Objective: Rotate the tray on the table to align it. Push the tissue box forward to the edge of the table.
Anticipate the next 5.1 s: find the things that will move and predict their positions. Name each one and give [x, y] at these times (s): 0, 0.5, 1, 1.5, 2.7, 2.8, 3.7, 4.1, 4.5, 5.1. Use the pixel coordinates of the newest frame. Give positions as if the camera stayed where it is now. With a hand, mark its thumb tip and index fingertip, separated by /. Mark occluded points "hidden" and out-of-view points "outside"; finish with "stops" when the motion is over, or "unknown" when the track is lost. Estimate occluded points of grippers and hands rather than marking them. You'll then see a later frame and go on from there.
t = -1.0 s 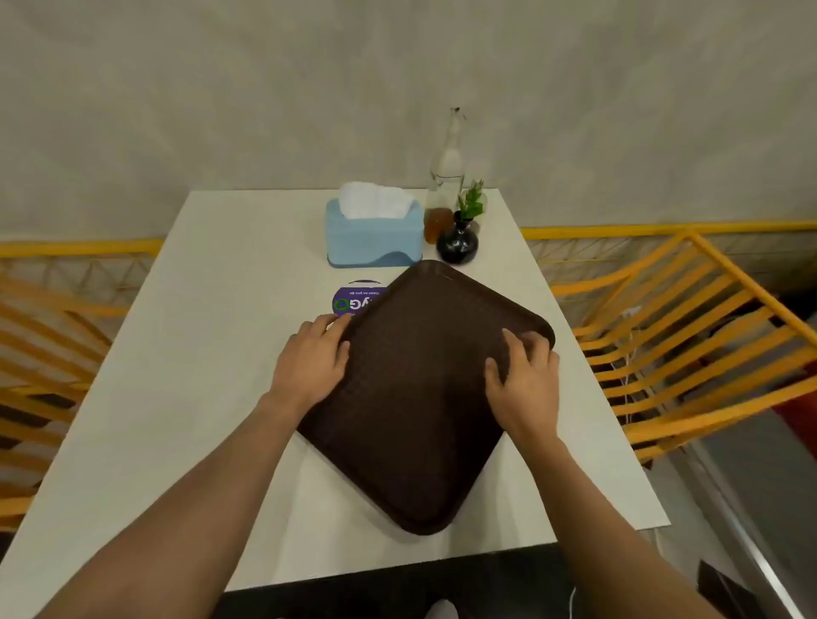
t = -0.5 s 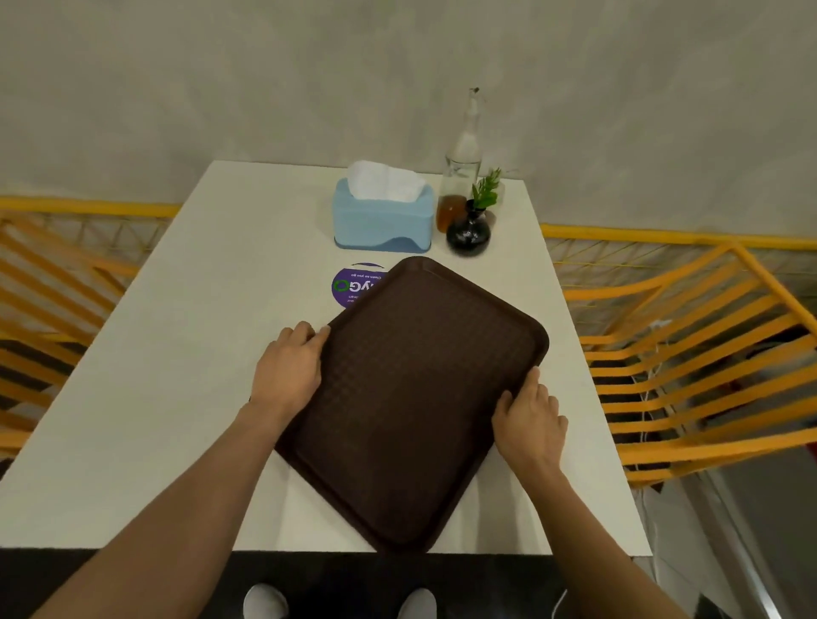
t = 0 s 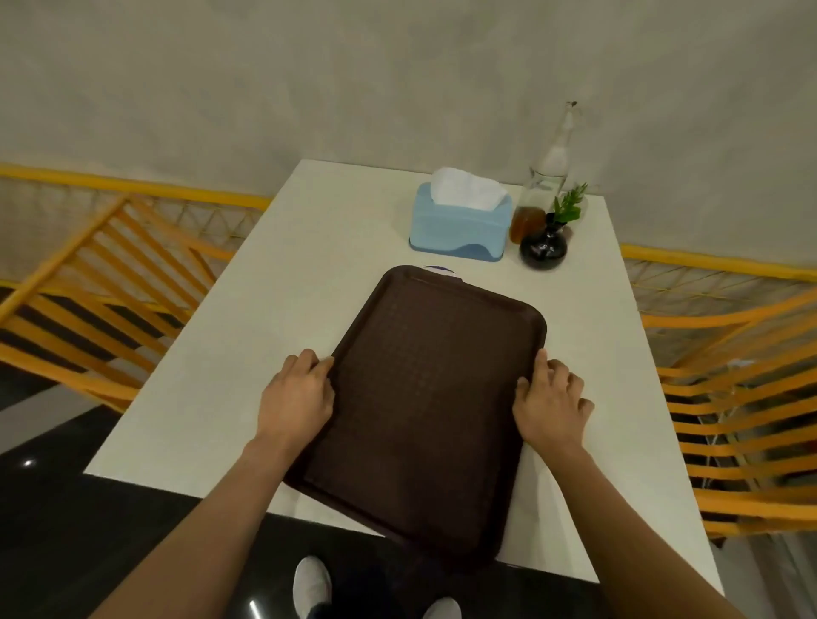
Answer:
dark brown plastic tray: [424, 398] [369, 386] [349, 381] [314, 348] [301, 332] [302, 331] [299, 334] [294, 319] stops
left hand: [323, 386]/[326, 366] [270, 372]/[273, 339] [243, 371]/[246, 341] [209, 339]/[211, 315] [201, 323]/[204, 295] [203, 321]/[206, 293] [211, 322]/[208, 293] [286, 280]/[286, 251] [412, 237]/[404, 206] [441, 234]/[402, 200]
right hand: [524, 380]/[545, 356] [453, 342]/[474, 324] [402, 373]/[443, 348] [362, 337]/[396, 311] [342, 332]/[381, 306] [344, 330]/[382, 305] [347, 324]/[389, 303] [413, 303]/[437, 283] [486, 241]/[499, 222] [481, 245]/[505, 219]

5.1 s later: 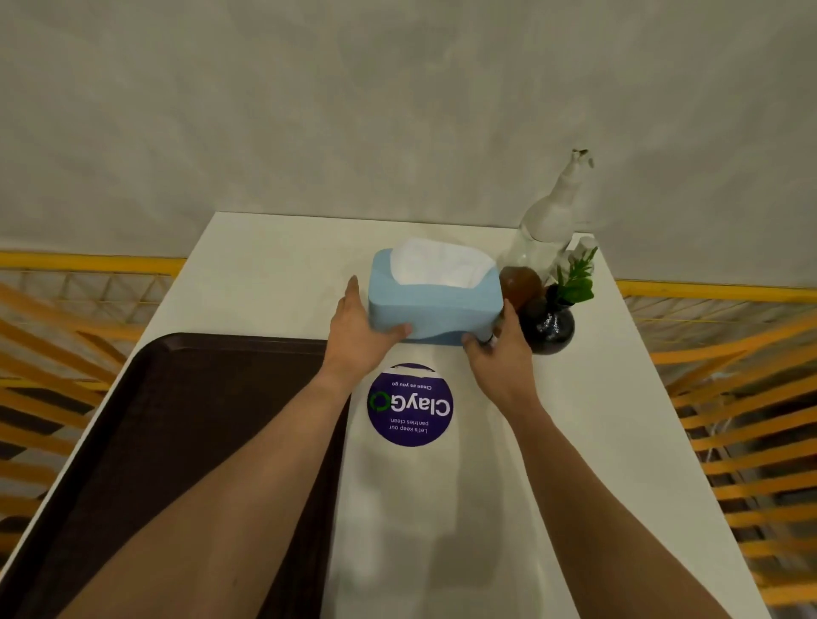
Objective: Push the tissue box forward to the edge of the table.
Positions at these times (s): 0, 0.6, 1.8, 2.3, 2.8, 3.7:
light blue tissue box: [435, 296] [419, 283] [216, 257] [240, 243] [252, 218] [254, 214]
left hand: [412, 326]/[352, 278] [382, 313]/[360, 284] [170, 283]/[157, 259] [205, 274]/[182, 244] [214, 251]/[199, 228] [214, 244]/[204, 235]
right hand: [466, 335]/[493, 296] [449, 328]/[474, 298] [242, 289]/[276, 263] [264, 272]/[288, 248] [276, 249]/[298, 227] [281, 244]/[301, 224]

